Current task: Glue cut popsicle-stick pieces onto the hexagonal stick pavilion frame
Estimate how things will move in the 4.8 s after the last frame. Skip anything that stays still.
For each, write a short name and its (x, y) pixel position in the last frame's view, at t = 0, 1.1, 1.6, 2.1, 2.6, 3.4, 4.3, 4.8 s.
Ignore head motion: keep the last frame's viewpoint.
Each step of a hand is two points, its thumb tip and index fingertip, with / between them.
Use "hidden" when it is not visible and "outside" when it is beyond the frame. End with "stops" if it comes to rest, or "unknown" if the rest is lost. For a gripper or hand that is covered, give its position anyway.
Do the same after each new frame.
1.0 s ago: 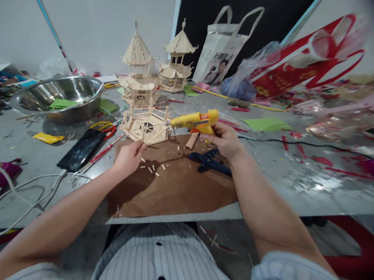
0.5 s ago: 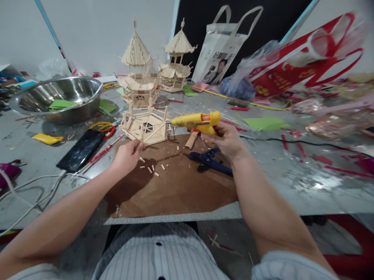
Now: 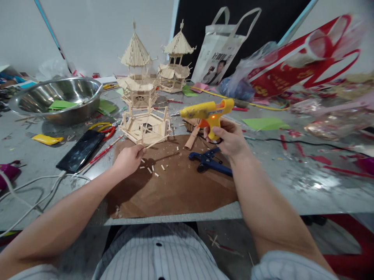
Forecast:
yellow hot glue gun: (210, 112) (204, 121) stops
long thin wooden stick: (155, 142) (162, 143) (162, 143) (164, 145) (162, 142) (161, 139) (156, 133) (155, 133)
blue plier-style cutter: (207, 161) (207, 161) (207, 161) (207, 161) (207, 161) (207, 161) (207, 161) (217, 146)
left hand: (145, 149)/(143, 156) (149, 152)/(149, 159) (152, 152)/(150, 160) (153, 154)/(151, 161) (151, 152)/(151, 160) (152, 151)/(150, 159) (146, 145)/(147, 153) (147, 145)/(148, 153)
right hand: (212, 128)/(209, 126) (209, 118)/(211, 122) (175, 140)/(174, 136) (175, 143)/(175, 140) (193, 137)/(189, 134) (179, 146)/(174, 128) unknown

